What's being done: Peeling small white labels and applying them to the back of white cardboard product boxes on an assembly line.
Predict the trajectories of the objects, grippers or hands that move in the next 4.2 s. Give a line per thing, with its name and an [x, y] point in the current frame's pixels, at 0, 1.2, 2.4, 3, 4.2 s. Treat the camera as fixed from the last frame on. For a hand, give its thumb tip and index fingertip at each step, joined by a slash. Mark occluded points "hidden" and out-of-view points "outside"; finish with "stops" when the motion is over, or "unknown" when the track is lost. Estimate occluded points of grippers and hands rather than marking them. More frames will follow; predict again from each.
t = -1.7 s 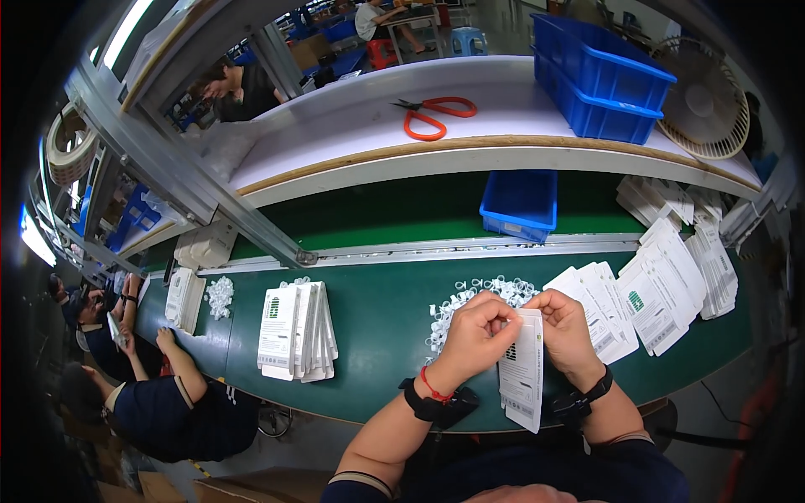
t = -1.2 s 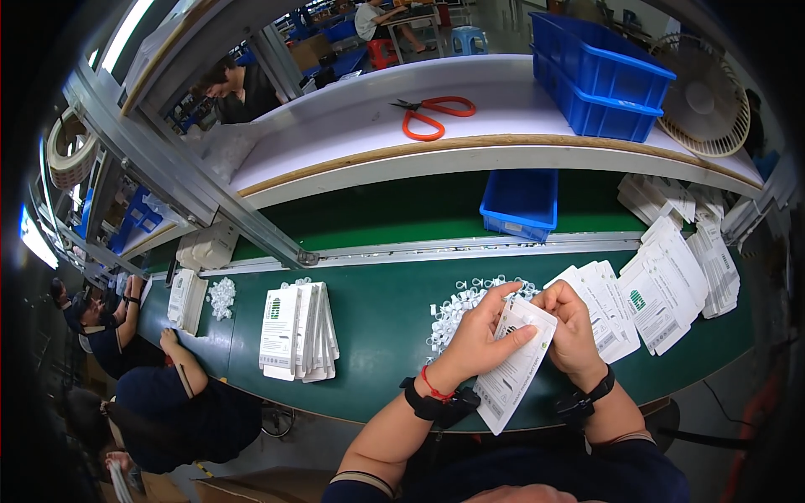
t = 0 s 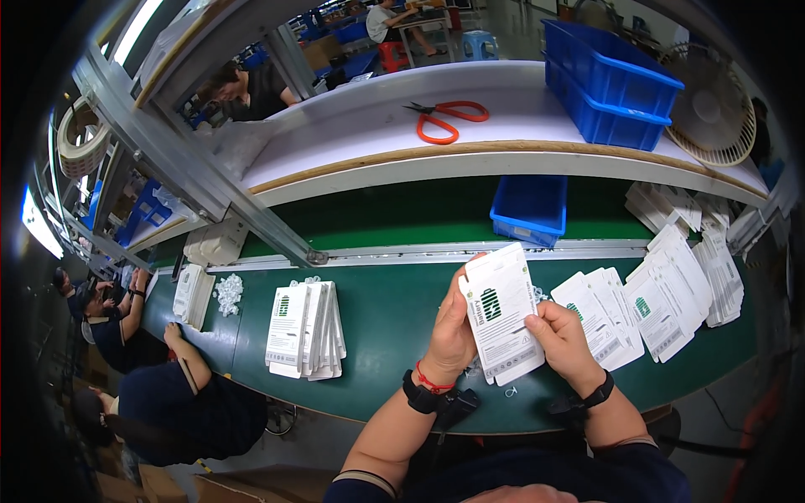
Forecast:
white cardboard battery box: [502, 314] [521, 341] [527, 354] [562, 315] [541, 305]
left hand: [458, 288]/[488, 264] [509, 376]/[556, 311] [521, 384]/[555, 336] [540, 334]/[529, 346] [526, 313]/[537, 308]
right hand: [525, 323]/[522, 329] [545, 333]/[557, 303] [546, 344]/[539, 334] [596, 301]/[577, 300] [558, 330]/[556, 315]

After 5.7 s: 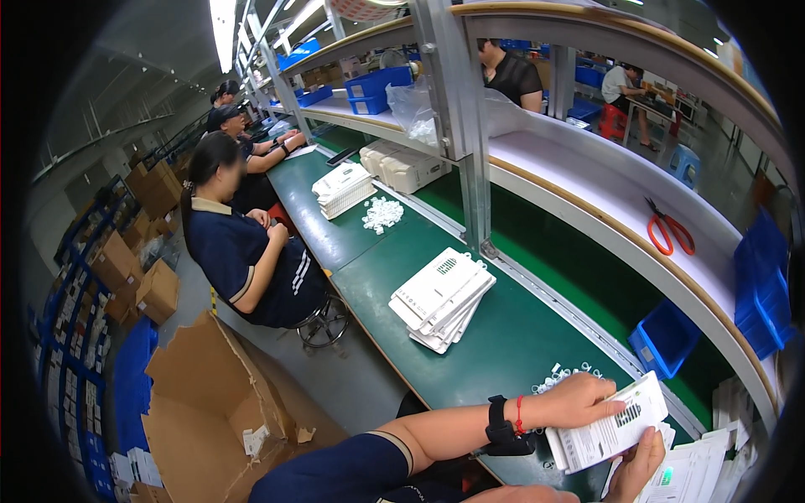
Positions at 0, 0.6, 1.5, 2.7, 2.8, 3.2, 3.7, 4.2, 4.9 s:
white cardboard battery box: [609, 424] [594, 396] [597, 396] [586, 406] [597, 407] [613, 411] [610, 402] [611, 396] [609, 393]
left hand: [617, 413]/[606, 404] [606, 425]/[632, 359] [601, 430]/[626, 375] [587, 447]/[635, 410] [592, 441]/[638, 396] [596, 427]/[632, 377] [592, 422]/[627, 365] [591, 417]/[618, 360] [589, 413]/[613, 361]
right hand: [645, 436]/[635, 433] [603, 431]/[595, 418] [617, 428]/[612, 409] [618, 425]/[625, 422] [627, 427]/[633, 424] [648, 429]/[651, 430] [630, 433]/[644, 415] [636, 432]/[650, 408] [620, 431]/[635, 421]

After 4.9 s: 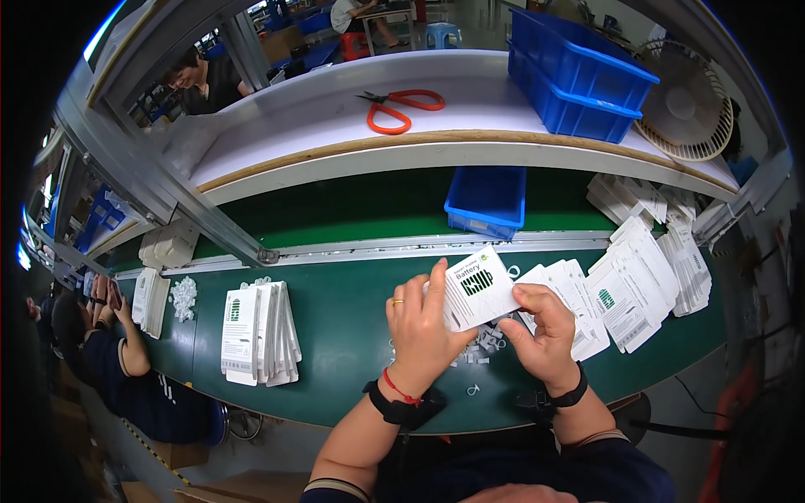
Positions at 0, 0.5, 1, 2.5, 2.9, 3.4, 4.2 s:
white cardboard battery box: [467, 293] [474, 298] [471, 286] [530, 288] [534, 276] [533, 281] [540, 278]
left hand: [469, 320]/[443, 264] [475, 325]/[454, 266] [471, 314]/[455, 252] unknown
right hand: [510, 317]/[517, 298] [514, 311]/[522, 294] [512, 299]/[516, 266] [528, 231]/[546, 250] [534, 237]/[543, 235] [533, 275]/[550, 238] [525, 282]/[553, 236]

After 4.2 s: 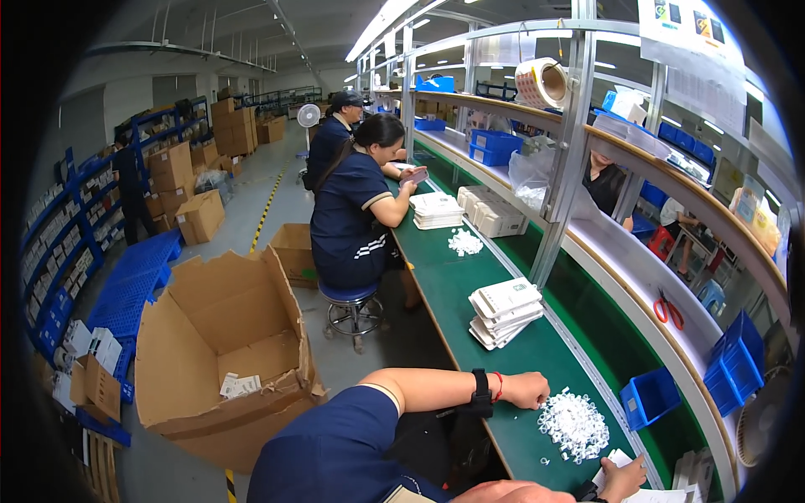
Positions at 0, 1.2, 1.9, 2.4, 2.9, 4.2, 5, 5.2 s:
white cardboard battery box: [613, 472] [609, 448] [623, 433] [623, 434] [623, 433] [581, 451] [571, 455] [572, 454]
left hand: [534, 408]/[539, 404] [622, 418]/[620, 418] [608, 437]/[606, 435] [608, 442]/[605, 437] [606, 440]/[604, 437] [593, 432]/[594, 430] [590, 425]/[587, 425] [590, 425]/[589, 424]
right hand: [606, 463]/[643, 458] [632, 445]/[638, 433] [611, 438]/[615, 435] [610, 443]/[613, 441] [608, 442]/[611, 442] [604, 446]/[621, 428] [589, 441]/[597, 427] [591, 440]/[602, 424]

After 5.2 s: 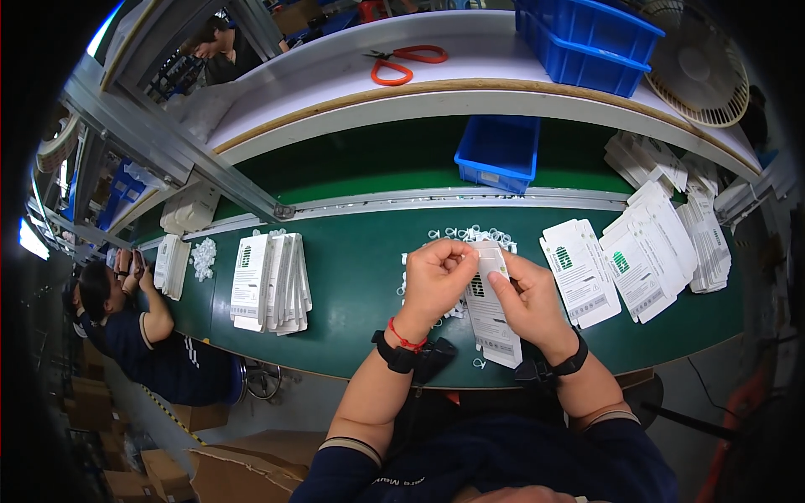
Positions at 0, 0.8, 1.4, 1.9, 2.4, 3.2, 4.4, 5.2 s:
white cardboard battery box: [493, 307] [506, 319] [526, 273] [559, 267] [571, 236] [509, 203] [481, 230] [489, 239]
left hand: [474, 256]/[472, 255] [499, 270]/[499, 263] [464, 248]/[464, 238] [481, 361]/[479, 355] [482, 234]/[474, 227] [515, 184]/[515, 159] [501, 240]/[535, 138] [518, 279]/[527, 182]
right hand: [494, 277]/[485, 249] [516, 273]/[514, 262] [586, 227]/[593, 231] [611, 230]/[613, 224] [612, 205]/[614, 191] [555, 146]/[547, 132] [514, 193]/[510, 146] [526, 224]/[524, 197]

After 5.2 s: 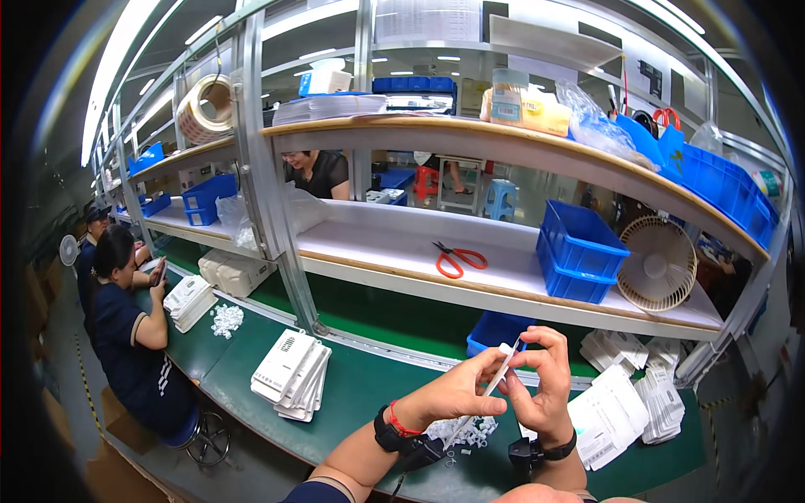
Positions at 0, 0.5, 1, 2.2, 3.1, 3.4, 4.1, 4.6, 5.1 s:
white cardboard battery box: [488, 386] [485, 391] [521, 363] [513, 380] [504, 345] [505, 347] [497, 349] [484, 353] [474, 358]
left hand: [504, 404]/[517, 358] [492, 434]/[498, 329] [507, 388]/[496, 381] [507, 374]/[492, 389] [501, 383]/[488, 297] [497, 387]/[496, 303] [498, 377]/[497, 312] [482, 377]/[489, 312] [486, 375]/[520, 338]
right hand: [512, 381]/[515, 363] [502, 388]/[510, 363] [544, 363]/[546, 358] [553, 393]/[551, 401] [527, 357]/[525, 356] [548, 348]/[536, 335] [531, 345]/[522, 315] [522, 360]/[513, 327] [514, 360]/[517, 344]

